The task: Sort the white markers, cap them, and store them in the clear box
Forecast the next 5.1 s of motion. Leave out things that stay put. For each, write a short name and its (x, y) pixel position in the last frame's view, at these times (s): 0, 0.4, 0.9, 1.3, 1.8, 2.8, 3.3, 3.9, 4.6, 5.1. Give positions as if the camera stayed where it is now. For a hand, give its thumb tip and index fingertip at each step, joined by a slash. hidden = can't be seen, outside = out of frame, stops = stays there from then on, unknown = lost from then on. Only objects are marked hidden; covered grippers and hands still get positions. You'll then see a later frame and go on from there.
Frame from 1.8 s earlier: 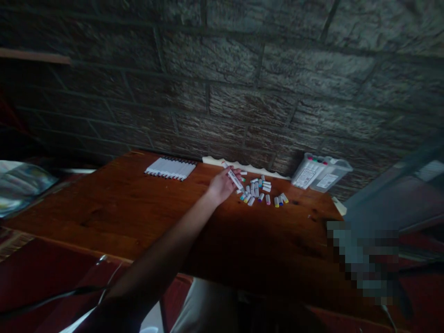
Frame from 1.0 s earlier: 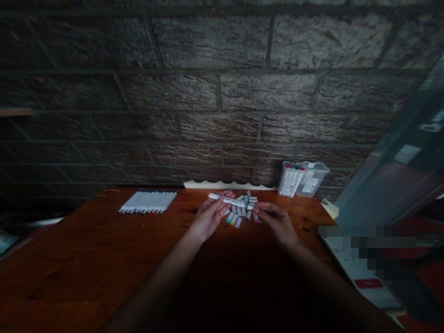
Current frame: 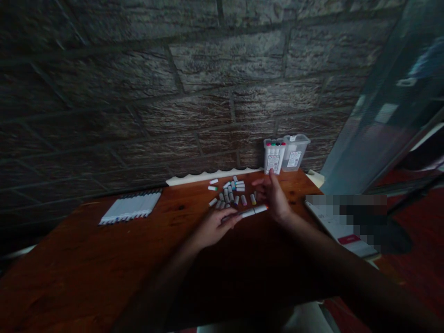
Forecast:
white marker with orange ends: (244, 215) (246, 215) (225, 199) (227, 193) (229, 195) (228, 191) (285, 112) (268, 154) hidden hidden
white cap with orange end: (261, 209) (262, 211) (243, 193) (247, 189) (250, 190) (246, 183) (302, 88) hidden hidden hidden
left hand: (240, 219)/(241, 224) (242, 221)/(244, 215) (226, 208)/(222, 196) (203, 190)/(206, 203) (203, 192)/(204, 209) (206, 191)/(213, 204) (195, 188)/(211, 193) (192, 187)/(207, 191) (191, 193)/(191, 192) (164, 204)/(160, 204)
right hand: (272, 170)/(253, 188) (263, 173)/(250, 192) (247, 189)/(245, 191) (251, 185)/(249, 190) (253, 182)/(253, 194) (255, 180)/(253, 171) (295, 83)/(296, 87) (263, 138)/(268, 143) (243, 185)/(247, 194) (250, 186)/(250, 194)

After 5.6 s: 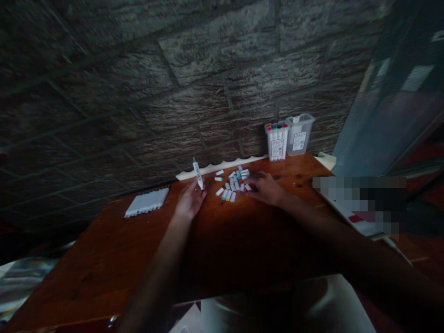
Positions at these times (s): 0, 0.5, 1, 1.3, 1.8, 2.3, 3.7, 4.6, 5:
white marker with green tips: (198, 175) (209, 181) (208, 181) (211, 181) (208, 181) (208, 185) (214, 187) (221, 191) (225, 191)
white cap with purple end: (248, 187) (244, 182) (238, 189) (237, 188) (238, 187) (237, 188) (249, 185) hidden hidden
left hand: (199, 178)/(200, 178) (216, 184)/(215, 178) (210, 181)/(214, 178) (213, 183)/(213, 178) (208, 180)/(210, 176) (207, 180)/(210, 181) (208, 182)/(213, 183) (224, 188)/(223, 196) (218, 184)/(223, 192)
right hand: (247, 193)/(244, 187) (244, 187)/(240, 178) (238, 192)/(237, 190) (238, 193)/(236, 187) (238, 191)/(239, 188) (240, 186)/(237, 184) (253, 187)/(249, 186) (231, 199)/(237, 195) (230, 202)/(237, 197)

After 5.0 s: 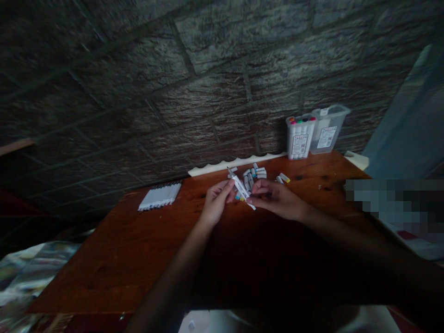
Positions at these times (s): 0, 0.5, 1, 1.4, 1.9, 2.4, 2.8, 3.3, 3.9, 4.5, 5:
white marker with green tips: (241, 190) (244, 193) (245, 202) (247, 189) (250, 183) (276, 164) (273, 169) (274, 171) (273, 180) (267, 191) (264, 176)
left hand: (234, 182)/(239, 191) (237, 186)/(239, 189) (237, 186)/(239, 189) (236, 184)/(238, 192) (233, 180)/(237, 185) (235, 187)/(235, 191) (229, 183)/(229, 186) (228, 182)/(229, 187) (230, 183)/(229, 186) (231, 184)/(231, 185) (232, 182)/(231, 175)
right hand: (248, 203)/(255, 198) (247, 205)/(244, 202) (247, 208)/(244, 205) (253, 195)/(248, 194) (255, 188)/(251, 187) (267, 173)/(267, 169) (269, 177)/(263, 164) (268, 180)/(265, 162) (259, 189)/(254, 185) (254, 202)/(248, 198) (260, 177)/(258, 171)

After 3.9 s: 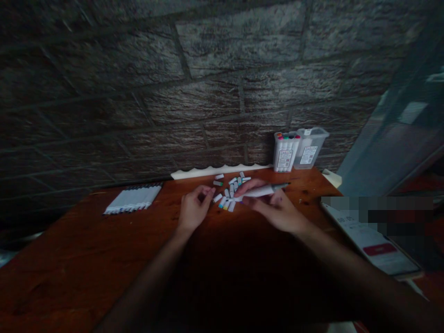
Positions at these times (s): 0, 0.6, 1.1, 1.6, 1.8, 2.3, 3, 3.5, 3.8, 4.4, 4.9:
white marker with green tips: (258, 192) (252, 204) (250, 188) (244, 191) (243, 192) (240, 187) (224, 194) (226, 202) (225, 204) (224, 208) (226, 210)
left hand: (215, 191)/(214, 194) (216, 192)/(215, 193) (218, 191)/(217, 183) (239, 206)/(234, 188) (236, 204)/(235, 194) (229, 198)/(230, 190) (221, 192)/(214, 174) (224, 198)/(220, 181) (223, 197)/(220, 182) (225, 202)/(223, 191) (227, 206)/(222, 197)
right hand: (244, 201)/(239, 196) (238, 215)/(231, 210) (246, 188)/(244, 181) (246, 187)/(247, 191) (244, 189)/(247, 195) (249, 185)/(248, 186) (234, 215)/(231, 210) (230, 223)/(227, 218) (230, 224)/(227, 220) (229, 224)/(220, 221) (228, 228)/(222, 225)

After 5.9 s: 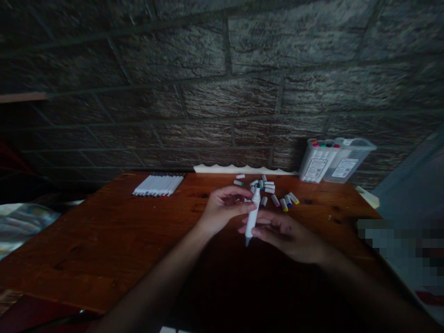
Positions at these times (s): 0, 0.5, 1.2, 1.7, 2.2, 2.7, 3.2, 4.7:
white marker with green tips: (253, 215) (252, 215) (269, 190) (270, 188) (253, 202) (252, 203) (252, 194) (202, 186)
white cap with light green end: (238, 183) (238, 183) (238, 183) (238, 182) (234, 174) (242, 179) (241, 171) (173, 174)
left hand: (255, 207)/(252, 197) (255, 208)/(251, 197) (224, 178)/(228, 182) (235, 186)/(243, 181) (235, 177)/(235, 169) (246, 188)/(245, 176) (248, 190)/(242, 165) (188, 165)/(194, 171)
right hand: (254, 234)/(241, 223) (254, 234)/(240, 224) (268, 201)/(269, 198) (271, 199)/(269, 195) (257, 220)/(254, 215) (255, 219)/(252, 216) (262, 205)/(260, 204) (254, 181)/(250, 181)

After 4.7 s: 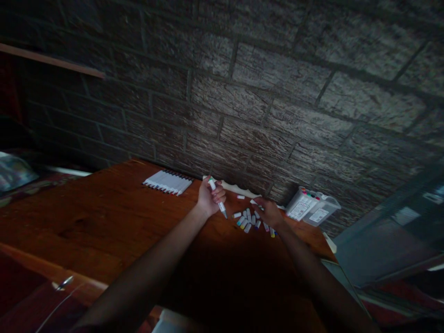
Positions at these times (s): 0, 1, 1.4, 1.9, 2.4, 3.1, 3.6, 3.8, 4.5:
white marker with green tips: (218, 198) (234, 209) (228, 202) (229, 194) (234, 196) (231, 194) (238, 199) (235, 192) (226, 210)
white cap with light green end: (212, 184) (228, 194) (222, 194) (222, 183) (230, 183) (229, 184) (244, 199) (241, 188) (242, 209)
white cap with green end: hidden (270, 229) (264, 238) (260, 238) stops
left hand: (211, 177)/(217, 184) (224, 186)/(228, 198) (217, 188)/(222, 190) (230, 187)/(230, 182) (240, 190)/(238, 184) (236, 192)/(233, 188) (243, 203)/(245, 196) (242, 196)/(244, 186) (248, 218)/(247, 199)
right hand: (255, 206)/(251, 205) (268, 233)/(267, 225) (263, 239)/(261, 238) (252, 214)/(252, 215) (243, 211)/(243, 211) (266, 222)/(264, 215) (267, 220)/(266, 213) (270, 217)/(269, 211) (263, 218)/(264, 212)

